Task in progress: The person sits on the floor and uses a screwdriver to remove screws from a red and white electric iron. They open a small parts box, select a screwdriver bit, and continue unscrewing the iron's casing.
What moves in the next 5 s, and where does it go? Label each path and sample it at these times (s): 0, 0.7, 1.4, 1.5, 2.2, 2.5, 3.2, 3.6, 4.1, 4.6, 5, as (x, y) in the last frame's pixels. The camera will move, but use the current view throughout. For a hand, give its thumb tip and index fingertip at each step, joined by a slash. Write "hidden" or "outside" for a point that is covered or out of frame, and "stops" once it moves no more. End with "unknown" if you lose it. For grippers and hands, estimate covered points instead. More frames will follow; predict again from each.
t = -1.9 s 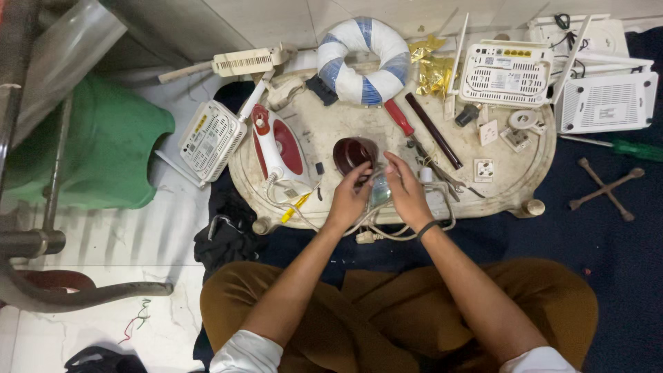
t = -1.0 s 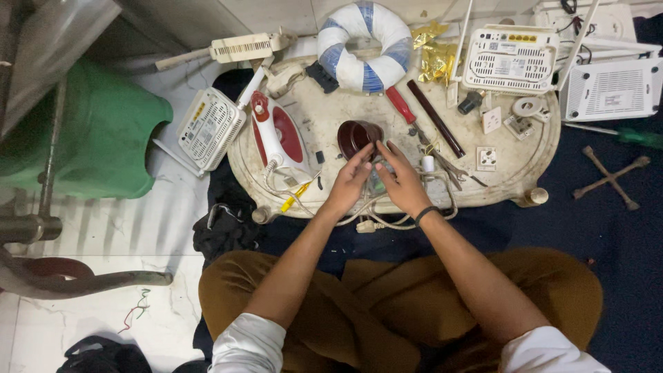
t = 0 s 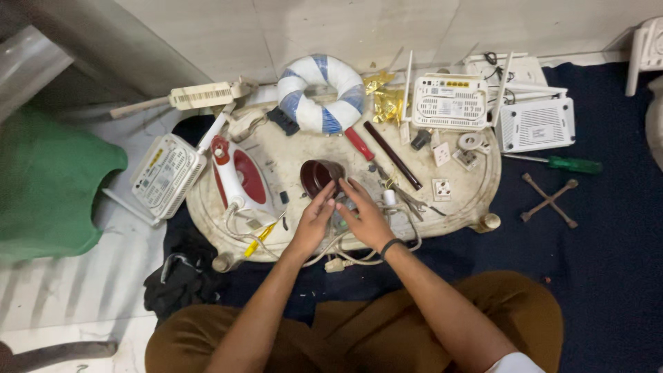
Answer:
dark brown cone-shaped plastic holder: (321, 177) (329, 171) (328, 168) (328, 167) (327, 171) (331, 171) (352, 169) (345, 176) (344, 165) (366, 144) (388, 117)
left hand: (332, 201)/(333, 183) (337, 198)/(338, 179) (336, 198)/(336, 179) (337, 198)/(336, 178) (343, 209)/(345, 184) (347, 211)/(348, 187) (350, 186)/(352, 181) (341, 197)/(347, 182) (329, 203)/(334, 181) (317, 187)/(318, 164) (289, 178)/(287, 149)
right hand: (338, 206)/(341, 179) (343, 204)/(349, 176) (345, 198)/(352, 171) (345, 198)/(351, 170) (344, 196)/(356, 168) (348, 190)/(360, 167) (364, 193)/(373, 174) (365, 192)/(370, 174) (370, 176)/(373, 170) (390, 162)/(392, 155) (410, 150)/(419, 142)

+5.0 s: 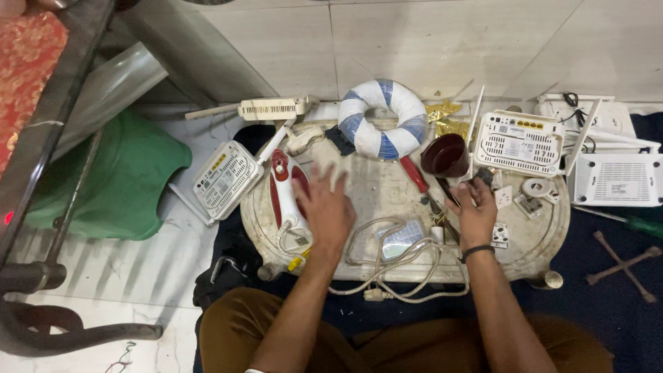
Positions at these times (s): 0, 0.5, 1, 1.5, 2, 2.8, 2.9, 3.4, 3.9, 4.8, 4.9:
red and white electric iron: (291, 195) (301, 192) (352, 199) (374, 209) (371, 210) (365, 209) (368, 209) (373, 206) (372, 207) (367, 221) (367, 220)
small clear plastic bit box: (401, 240) (401, 240) (402, 248) (404, 246) (415, 243) (422, 247) (423, 247) (427, 249) stops
left hand: (340, 200)/(342, 173) (305, 196)/(271, 172) (348, 206)/(331, 170) (371, 216)/(359, 181) (366, 216)/(352, 183) (365, 223)/(352, 183) (366, 222)/(355, 182) (376, 216)/(364, 184) (374, 215)/(364, 183) (368, 228)/(381, 201) (368, 224)/(381, 199)
right hand: (463, 185)/(473, 177) (399, 219)/(398, 205) (400, 234)/(406, 227) (391, 252)/(390, 229) (412, 260)/(405, 232) (418, 244)/(393, 209) (419, 241)/(395, 209) (425, 233)/(404, 204) (416, 219)/(405, 199) (408, 233)/(408, 203) (408, 232)/(406, 207)

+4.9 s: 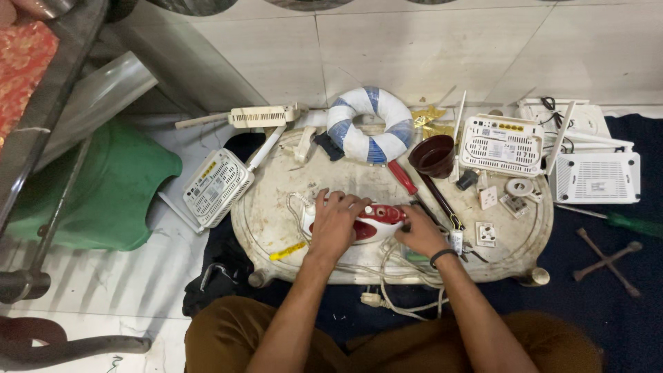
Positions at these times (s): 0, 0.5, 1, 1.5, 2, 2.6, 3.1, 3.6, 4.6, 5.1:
small clear plastic bit box: (416, 253) (416, 253) (416, 253) (416, 253) (416, 253) (416, 253) (414, 245) (411, 226) (386, 238) (385, 228)
left hand: (357, 225)/(369, 201) (364, 233)/(369, 200) (376, 222)/(373, 204) (373, 228)/(374, 205) (327, 198)/(331, 171) (294, 231)/(289, 228) (278, 214)/(272, 206) (374, 226)/(384, 209) (375, 267)/(369, 209) (388, 252)/(377, 217)
right hand: (397, 233)/(394, 210) (395, 232)/(396, 214) (398, 228)/(401, 212) (400, 231)/(399, 217) (398, 226)/(399, 203) (404, 231)/(407, 204) (409, 264)/(401, 228) (404, 240)/(400, 218) (403, 225)/(399, 213) (387, 247)/(392, 203)

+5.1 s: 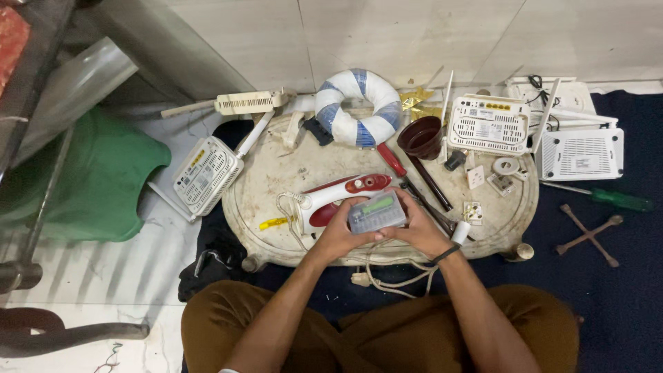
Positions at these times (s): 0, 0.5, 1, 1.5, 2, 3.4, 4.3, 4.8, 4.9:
small clear plastic bit box: (376, 213) (374, 215) (378, 215) (379, 214) (380, 215) (376, 219) (367, 217) (359, 214) (359, 215)
small light green screwdriver handle: (377, 204) (374, 206) (376, 207) (376, 205) (380, 204) (375, 222) hidden hidden hidden
left hand: (380, 237)/(369, 202) (380, 236)/(366, 197) (380, 238)/(366, 200) (380, 233)/(366, 200) (382, 234)/(370, 194) (366, 244)/(378, 193) (363, 238)/(359, 196) (366, 218)/(360, 196) (367, 216)/(361, 197)
right hand: (380, 232)/(384, 188) (378, 238)/(381, 193) (382, 233)/(384, 193) (380, 233)/(383, 191) (379, 235)/(387, 190) (392, 207)/(383, 193) (371, 237)/(373, 219) (373, 229)/(375, 209) (374, 226)/(376, 210)

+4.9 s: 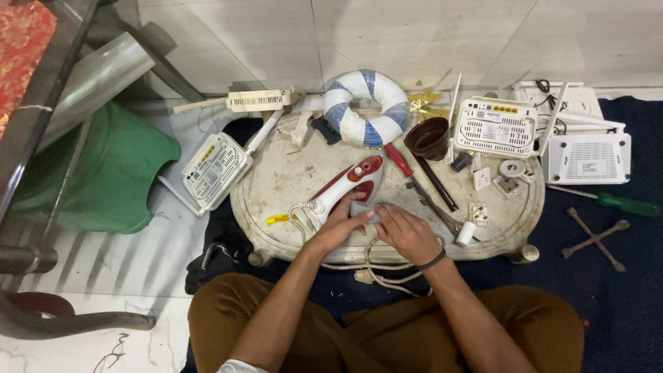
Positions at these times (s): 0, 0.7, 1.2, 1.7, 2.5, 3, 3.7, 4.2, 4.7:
small clear plastic bit box: (365, 212) (376, 215) (386, 217) (382, 212) (381, 208) stops
small light green screwdriver handle: hidden (377, 225) (382, 233) (378, 224) (375, 225) (372, 227) (373, 225) (393, 204) (388, 218)
left hand: (373, 214)/(366, 196) (375, 236)/(369, 188) (377, 247)/(377, 190) (375, 239)/(363, 177) (375, 239)/(364, 179) (370, 240)/(366, 179) (370, 237)/(365, 181) (367, 234)/(363, 182) (372, 237)/(362, 181)
right hand: (379, 225)/(381, 209) (389, 211)/(388, 199) (408, 194)/(411, 187) (399, 204)/(411, 183) (383, 230)/(379, 222) (376, 233)/(368, 224) (379, 232)/(370, 223) (396, 213)/(391, 194) (384, 221)/(388, 215)

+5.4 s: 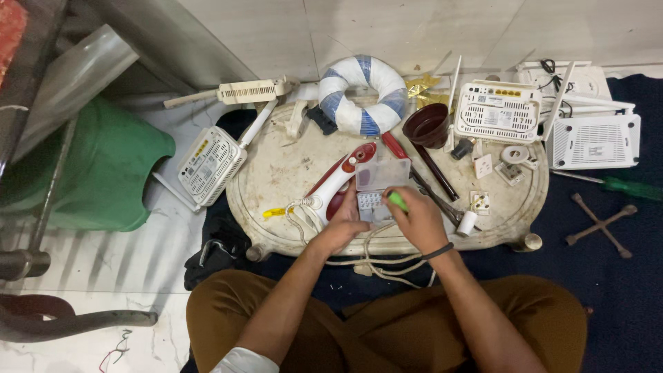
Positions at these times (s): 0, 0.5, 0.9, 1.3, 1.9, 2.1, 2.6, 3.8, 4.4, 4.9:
small clear plastic bit box: (379, 196) (384, 201) (386, 204) (402, 191) (406, 188) (405, 187) stops
small light green screwdriver handle: (398, 201) (440, 182) (423, 191) (436, 189) (437, 191) (436, 191) (425, 193) (397, 226) (401, 203) (411, 197)
left hand: (370, 231)/(362, 175) (369, 231)/(364, 180) (371, 229)/(366, 188) (376, 225)/(365, 177) (377, 224)/(376, 187) (376, 224)/(377, 187) (375, 217)/(378, 188) (371, 227)/(377, 206) (368, 212)/(379, 214) (372, 223)/(385, 220)
right hand: (387, 203)/(388, 194) (428, 176)/(426, 178) (408, 185)/(410, 208) (420, 182)/(424, 202) (419, 189)/(431, 205) (417, 192)/(433, 205) (413, 193)/(418, 187) (394, 203)/(379, 202) (401, 200)/(393, 188) (413, 192)/(415, 185)

